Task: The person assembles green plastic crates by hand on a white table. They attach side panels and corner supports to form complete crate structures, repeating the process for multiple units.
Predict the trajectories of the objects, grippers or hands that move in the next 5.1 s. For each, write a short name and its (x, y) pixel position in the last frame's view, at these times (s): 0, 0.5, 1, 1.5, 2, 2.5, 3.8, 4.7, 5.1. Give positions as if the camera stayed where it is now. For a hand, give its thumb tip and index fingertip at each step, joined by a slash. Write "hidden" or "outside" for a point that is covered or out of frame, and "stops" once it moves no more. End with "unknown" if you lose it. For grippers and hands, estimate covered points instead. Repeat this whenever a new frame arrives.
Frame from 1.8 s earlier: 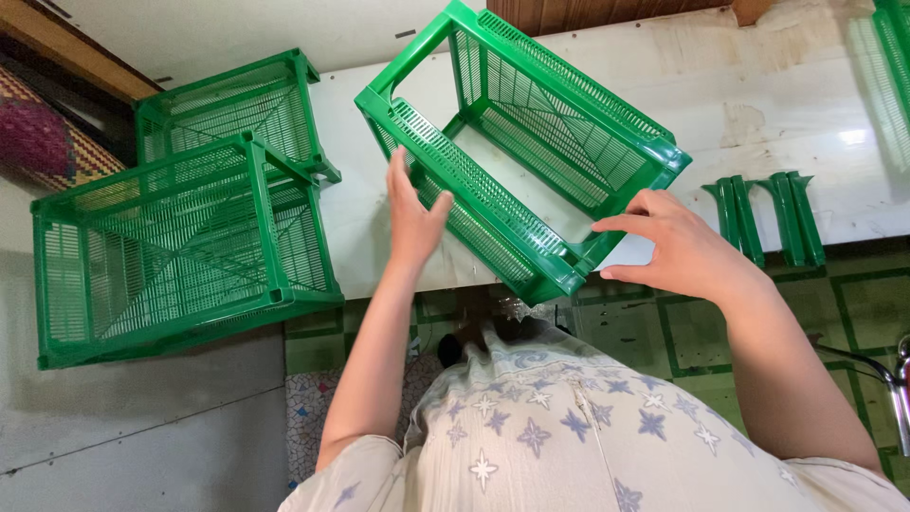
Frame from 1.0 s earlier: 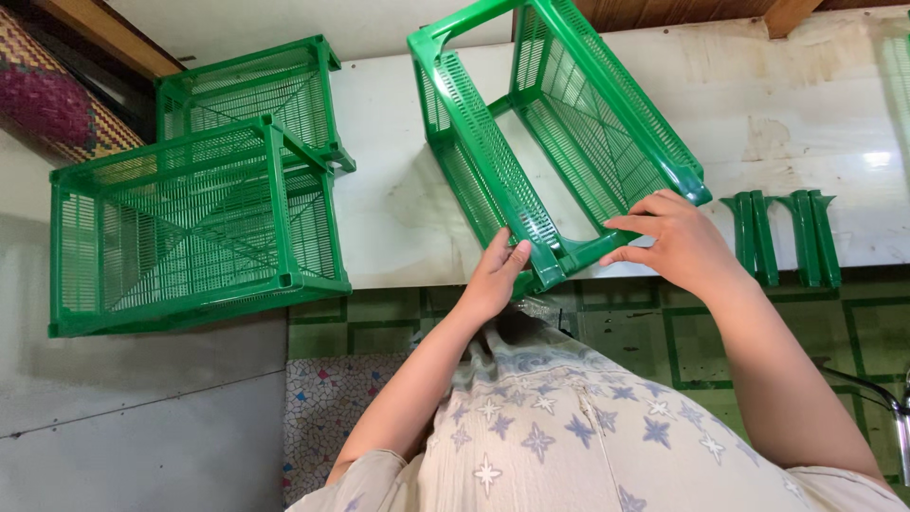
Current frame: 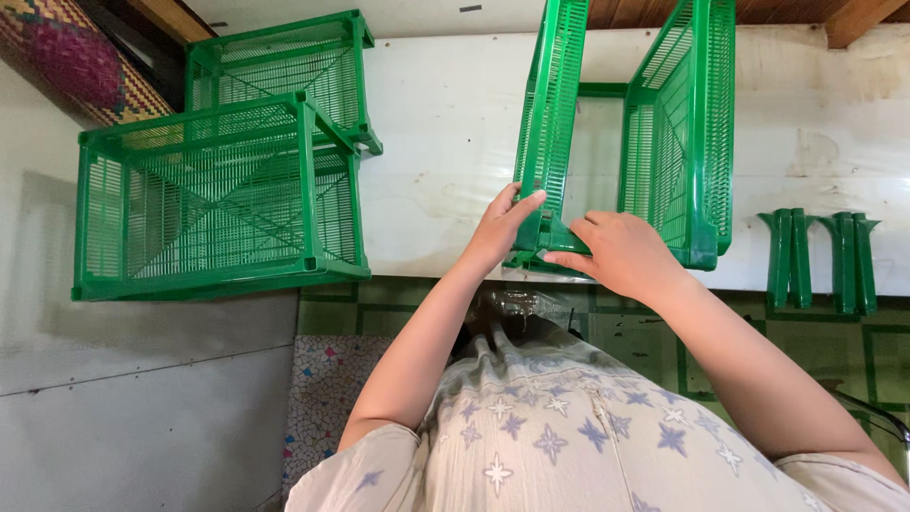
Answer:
green two-tier plastic crate: (623, 142) (624, 131) (628, 124) (627, 118) (629, 106) (633, 111) (634, 100) (658, 92) (658, 92)
left hand: (538, 193)/(542, 190) (537, 184)/(551, 186) (535, 185)/(546, 185) (545, 184)/(554, 185) (546, 183)/(555, 178) (489, 183)/(497, 183) (508, 197)/(499, 180) (545, 216)/(512, 169) (536, 226)/(510, 186)
right hand: (550, 263)/(585, 241) (548, 257)/(589, 239) (545, 258)/(587, 239) (543, 261)/(585, 242) (545, 254)/(586, 238) (569, 238)/(611, 223) (689, 227)/(686, 224) (712, 227)/(787, 203) (620, 202)/(641, 150)

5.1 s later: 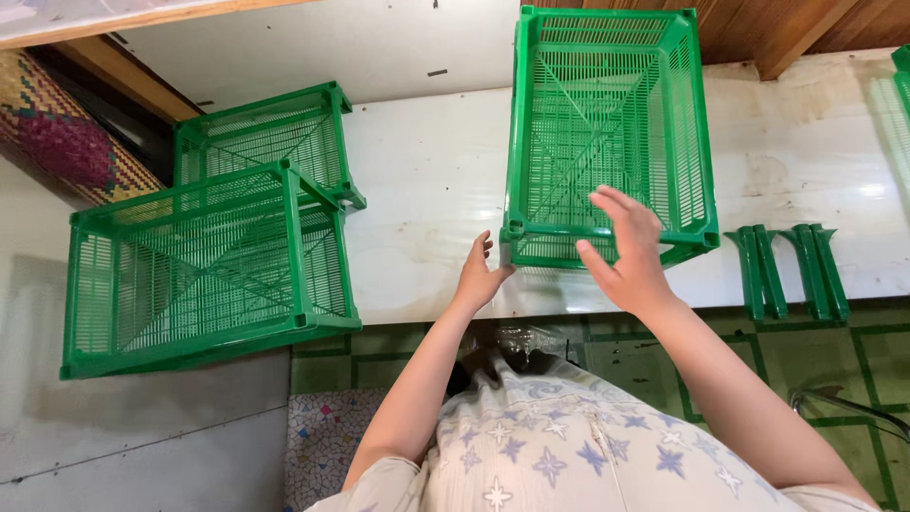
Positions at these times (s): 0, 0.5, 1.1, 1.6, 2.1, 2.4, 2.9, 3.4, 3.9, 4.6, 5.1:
green two-tier plastic crate: (607, 142) (606, 149) (606, 150) (570, 159) (533, 170) (537, 171) (535, 171) (527, 168) stops
left hand: (513, 268)/(485, 231) (517, 260)/(507, 245) (510, 250)/(500, 238) (492, 235)/(481, 214) (495, 241)/(491, 215) (505, 256)/(503, 232) (514, 285)/(508, 264) (580, 284)/(546, 262) (584, 286)/(548, 266) (592, 283)/(554, 268) (597, 279)/(559, 263)
right hand: (583, 247)/(597, 199) (546, 240)/(531, 218) (574, 221)/(557, 199) (601, 216)/(604, 185) (645, 223)/(639, 208) (651, 238)/(634, 236) (631, 253)/(622, 253) (639, 197)/(600, 206) (636, 191)/(588, 200) (628, 192)/(595, 195) (624, 190)/(598, 195)

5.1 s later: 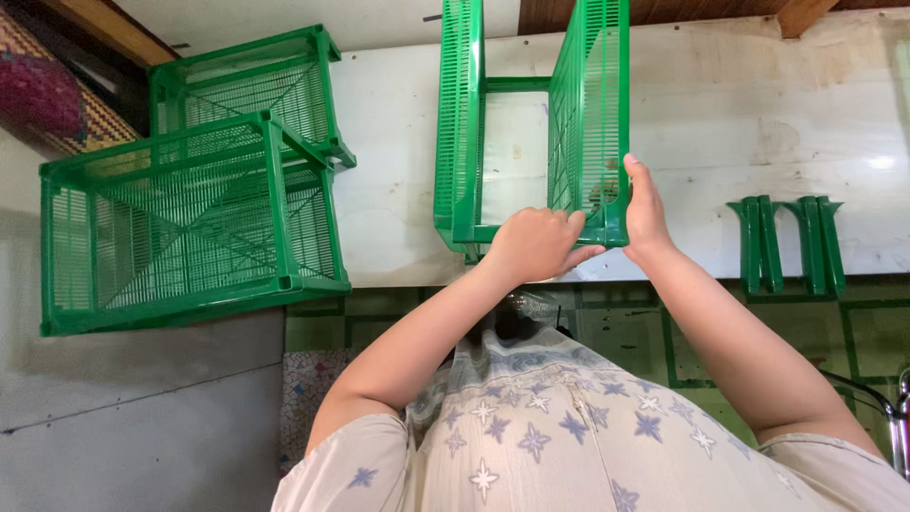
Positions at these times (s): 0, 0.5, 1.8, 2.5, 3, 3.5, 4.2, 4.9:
green two-tier plastic crate: (533, 128) (537, 137) (611, 142) (606, 135) (603, 133) (585, 134) (570, 141) (583, 135)
left hand: (600, 250)/(562, 233) (590, 254)/(588, 219) (481, 228)/(492, 202) (540, 263)/(559, 216) (508, 227)/(536, 195) (451, 156)/(472, 145) (568, 252)/(511, 184) (534, 236)/(512, 166)
right hand: (634, 156)/(606, 161) (620, 83)/(608, 96) (646, 188)/(641, 201) (728, 153)/(757, 128) (711, 161)/(724, 147) (647, 217)/(674, 205) (737, 192)/(704, 153) (689, 224)/(665, 218)

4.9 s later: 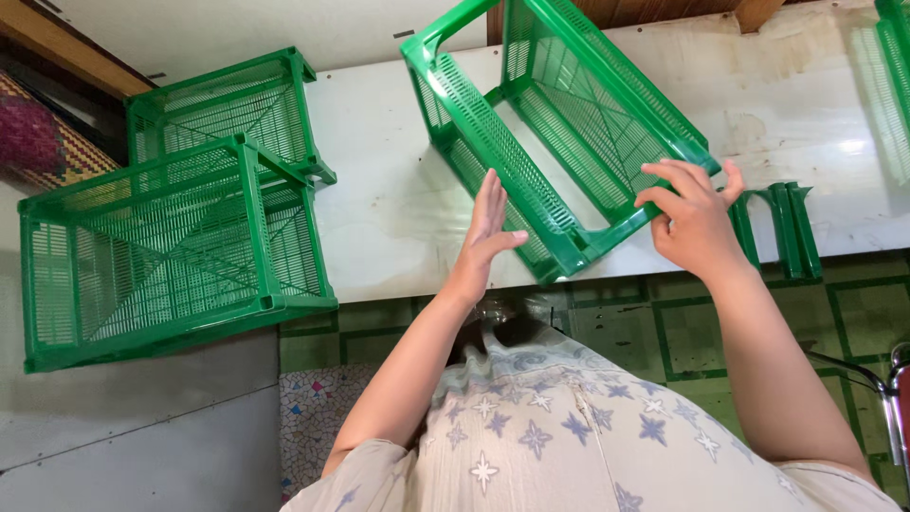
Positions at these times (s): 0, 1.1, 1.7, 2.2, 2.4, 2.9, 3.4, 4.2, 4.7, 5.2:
green two-tier plastic crate: (557, 135) (572, 132) (573, 134) (574, 136) (574, 135) (577, 135) (596, 140) (546, 136) (531, 139) (524, 145)
left hand: (517, 236)/(490, 170) (477, 163)/(480, 139) (500, 174)/(494, 147) (504, 181)/(498, 152) (496, 175)/(490, 147) (476, 175)/(473, 157) (450, 204)/(445, 189) (456, 226)/(461, 199) (452, 236)/(448, 205) (441, 224)/(425, 198)
right hand: (667, 213)/(643, 209) (505, 260)/(542, 239) (504, 263)/(543, 243) (503, 266)/(539, 244) (505, 262)/(544, 241) (504, 255)/(545, 240) (576, 203)/(616, 209) (680, 224)/(640, 240) (645, 235)/(629, 247) (647, 243)/(621, 231)

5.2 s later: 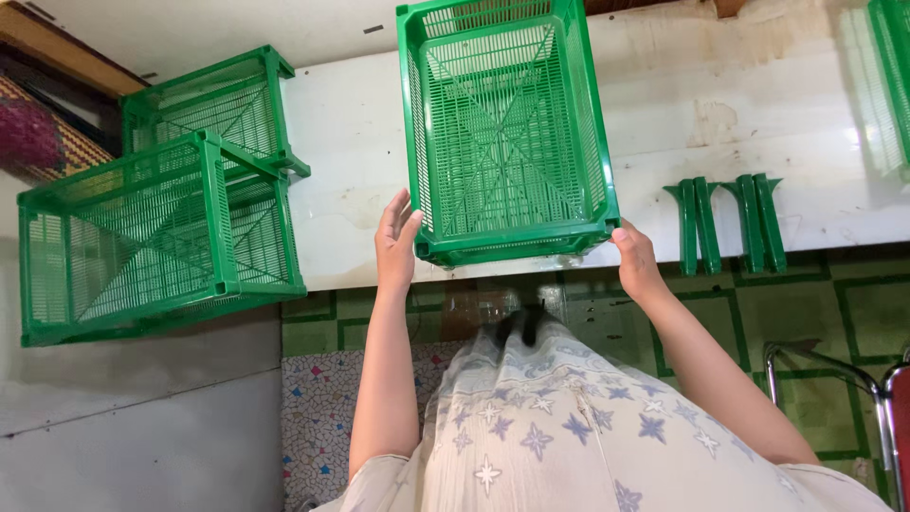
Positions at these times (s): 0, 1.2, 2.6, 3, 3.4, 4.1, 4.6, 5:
green two-tier plastic crate: (505, 135) (556, 109) stops
green plastic corner support: (687, 226) (687, 226) (728, 177) (743, 166) (692, 165) (633, 163) (539, 158) (469, 156)
left hand: (418, 215)/(404, 190) (699, 241)/(698, 213) (744, 195)/(708, 155) (767, 178)/(729, 155) (713, 175)/(682, 152) (624, 171)/(619, 142) (561, 180)/(531, 164) (494, 175)/(463, 165)
right hand: (623, 230)/(601, 219) (771, 254)/(785, 233) (782, 224)/(780, 194) (747, 218)/(738, 182) (707, 218)/(690, 185) (657, 227)/(648, 180) (560, 218)/(547, 169) (489, 199)/(469, 167)

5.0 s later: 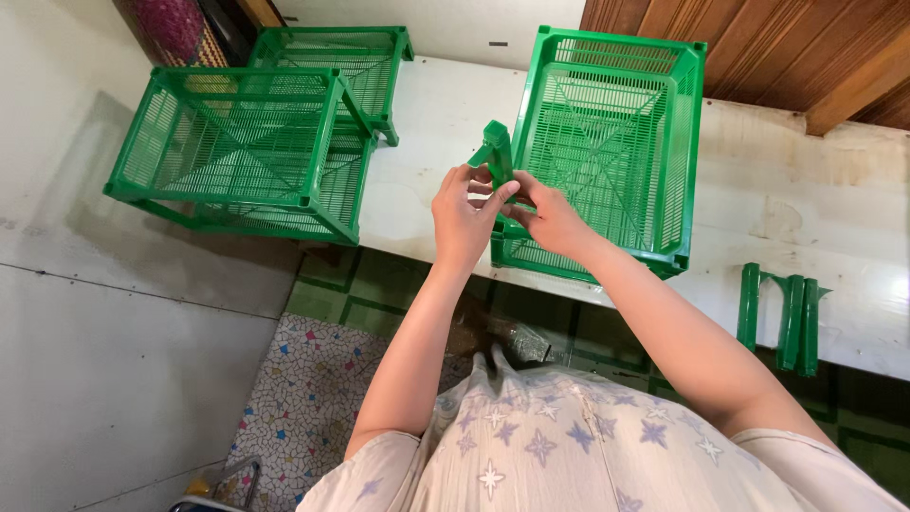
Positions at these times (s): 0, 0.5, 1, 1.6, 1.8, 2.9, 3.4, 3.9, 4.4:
green two-tier plastic crate: (604, 156) (604, 156) (604, 156) (604, 156) (604, 156) (564, 171) (562, 174) (563, 183) (543, 167)
green plastic corner support: (499, 164) (567, 161) (678, 186) (677, 202) (672, 198) (726, 196) (767, 180) (770, 185) (742, 195)
left hand: (515, 185)/(491, 169) (567, 181)/(558, 152) (671, 228)/(675, 187) (666, 238)/(675, 192) (650, 232)/(649, 156) (644, 263)/(622, 233) (593, 279)/(596, 243) (480, 275)/(513, 253) (439, 224)/(456, 203)
right hand: (504, 208)/(496, 175) (557, 210)/(564, 172) (657, 232)/(674, 204) (645, 247)/(662, 231) (640, 244)/(657, 225) (700, 249)/(691, 209) (726, 229)/(734, 201) (724, 224)/(737, 193) (703, 234)/(714, 208)

